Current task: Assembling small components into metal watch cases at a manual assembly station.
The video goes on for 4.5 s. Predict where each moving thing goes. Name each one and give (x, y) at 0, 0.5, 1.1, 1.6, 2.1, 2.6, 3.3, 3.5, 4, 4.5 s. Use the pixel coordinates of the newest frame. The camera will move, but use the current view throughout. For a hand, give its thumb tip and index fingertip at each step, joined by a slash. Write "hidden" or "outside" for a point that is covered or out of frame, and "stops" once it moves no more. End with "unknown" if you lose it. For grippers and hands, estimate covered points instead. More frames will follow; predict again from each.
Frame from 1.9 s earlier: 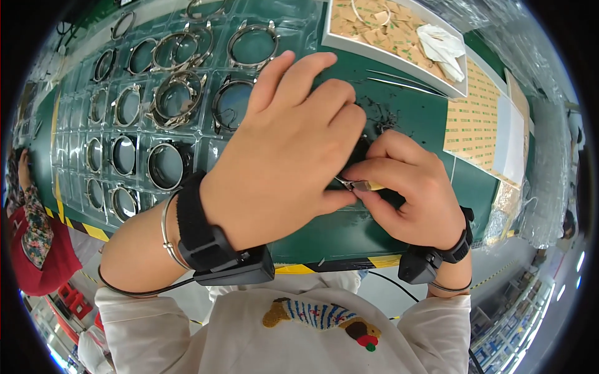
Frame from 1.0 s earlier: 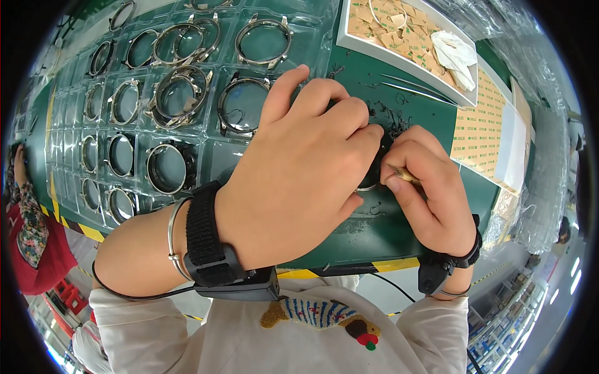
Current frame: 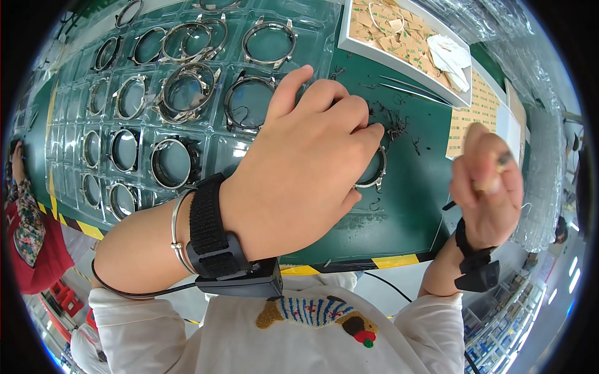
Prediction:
silver metal watch case: (364, 166) (363, 165) (362, 166) (362, 166) (363, 170) (362, 172) (358, 175) (363, 178) stops
small craft knife with yellowish handle: (501, 165) (400, 189) (418, 181) (454, 157) (391, 176) (375, 186) (386, 189) (358, 191) (363, 197) hidden
right hand: (493, 185)/(476, 178) (387, 188)/(376, 173) (402, 182)/(396, 176) (428, 156)/(427, 148) (377, 171)/(369, 156) (370, 192)/(360, 181) (388, 194)/(382, 176) (366, 199)/(363, 185) (372, 199)/(369, 192) (367, 195)/(365, 186)

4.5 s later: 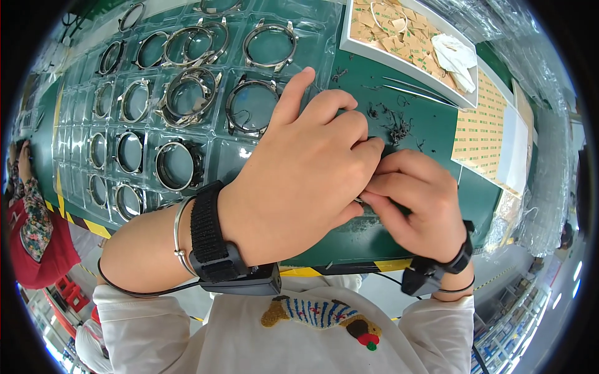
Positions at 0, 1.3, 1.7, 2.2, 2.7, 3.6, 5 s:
silver metal watch case: (370, 180) hidden (376, 166) (373, 170) (369, 172) (363, 171) (363, 170)
small craft knife with yellowish handle: hidden (403, 192) (411, 184) (456, 156) (392, 185) (367, 186) (366, 177)
left hand: (341, 200)/(373, 148) (355, 195)/(388, 148) (345, 193)/(376, 141) (343, 197)/(374, 145) (336, 195)/(367, 148) stops
right hand: (372, 197)/(369, 188) (379, 196)/(380, 184) (386, 185)/(392, 178) (434, 138)/(437, 142) (394, 188)/(380, 160) (374, 191)/(369, 183) (373, 183)/(367, 174)

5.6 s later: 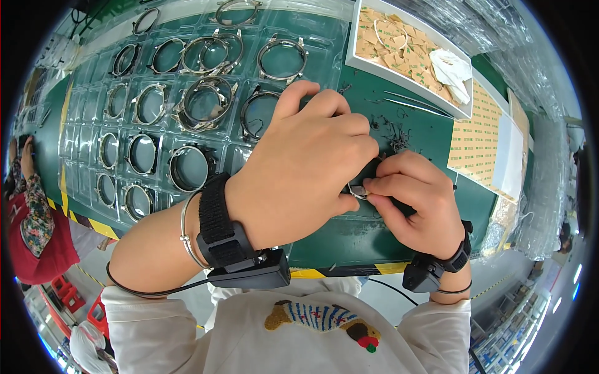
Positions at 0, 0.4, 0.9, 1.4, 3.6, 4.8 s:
silver metal watch case: (365, 179) (366, 179) (363, 178) (365, 176) (368, 173) (377, 175)
small craft knife with yellowish handle: (366, 192) (365, 186) (361, 185) (359, 178) hidden hidden
left hand: (338, 197)/(363, 160) (340, 198)/(364, 162) (338, 196)/(361, 160) (341, 195)/(361, 156) (355, 193)/(356, 151) (361, 132)/(351, 116)
right hand: (376, 196)/(373, 188) (371, 192)/(369, 185) (369, 193)/(367, 185) (366, 188)/(367, 180) (417, 173)/(421, 164) (381, 180)/(377, 142)

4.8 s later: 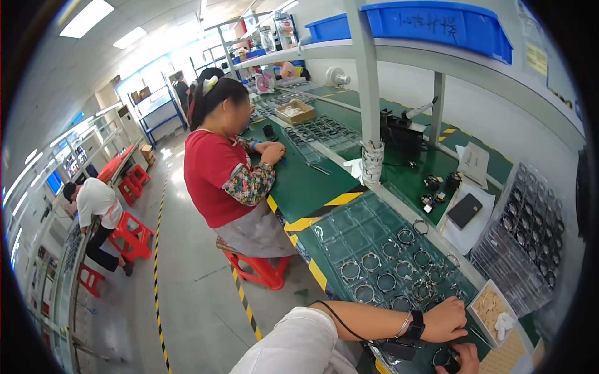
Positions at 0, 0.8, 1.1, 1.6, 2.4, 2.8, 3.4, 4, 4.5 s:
small craft knife with yellowish handle: hidden (445, 365) hidden hidden (450, 365) (448, 367) (449, 366) (449, 368) (461, 370)
left hand: (451, 339)/(452, 330) (424, 362)/(451, 349) (432, 358)/(437, 353) (421, 363)/(442, 352) (423, 363)/(447, 351) (432, 361)/(458, 346) (433, 362)/(462, 346) (426, 366)/(453, 350) (427, 363)/(452, 348)
right hand: (445, 362)/(455, 344) (448, 368)/(451, 361) (436, 370)/(439, 362) (433, 372)/(438, 363) (439, 368)/(447, 358) (438, 366)/(443, 358) (439, 365)/(444, 360) (439, 370)/(445, 365) outside/(453, 370)

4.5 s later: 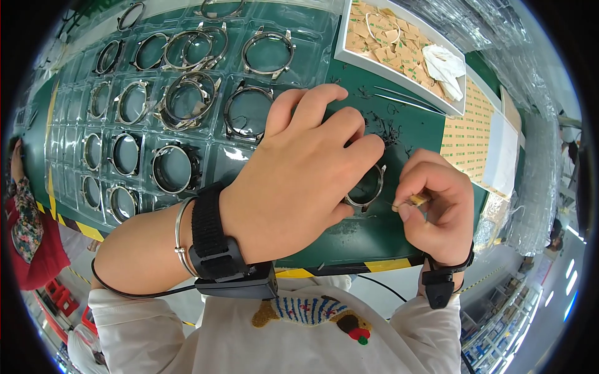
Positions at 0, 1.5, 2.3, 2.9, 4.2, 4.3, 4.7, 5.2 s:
small craft knife with yellowish handle: (417, 199) hidden (355, 197) (355, 195) (375, 182) (378, 175) (400, 176) (412, 180)
right hand: (401, 215)/(400, 204) (401, 123)/(410, 120) (362, 206)/(359, 193) (364, 201)/(360, 191) (357, 181)/(361, 169) (358, 180)/(362, 169) (375, 179)/(377, 169) (378, 176)/(384, 168)

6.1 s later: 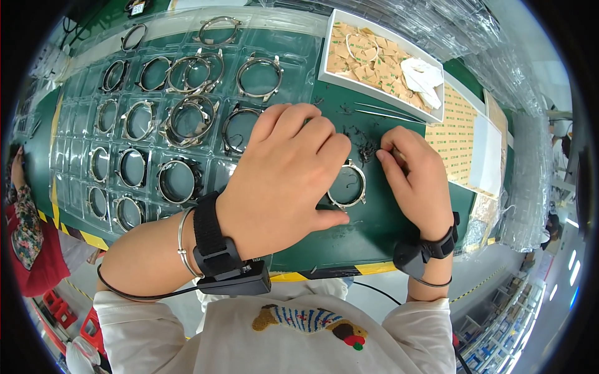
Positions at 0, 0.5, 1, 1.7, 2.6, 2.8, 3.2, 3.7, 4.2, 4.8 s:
silver metal watch case: (345, 185) (346, 183) (344, 186) (347, 189) (345, 187) (345, 187) (345, 184) (339, 189) (324, 172) (341, 170)
small craft knife with yellowish handle: (413, 169) (424, 161) (346, 197) hidden hidden hidden (385, 177) hidden hidden (374, 171)
right hand: (384, 149)/(389, 149) (396, 150)/(398, 139) (356, 201)/(351, 190) (350, 202)/(346, 195) (345, 197)/(346, 190) (343, 194)/(345, 187) (371, 183)/(369, 173) (336, 175)/(352, 168) (318, 199)/(327, 183) (366, 173)/(366, 163)

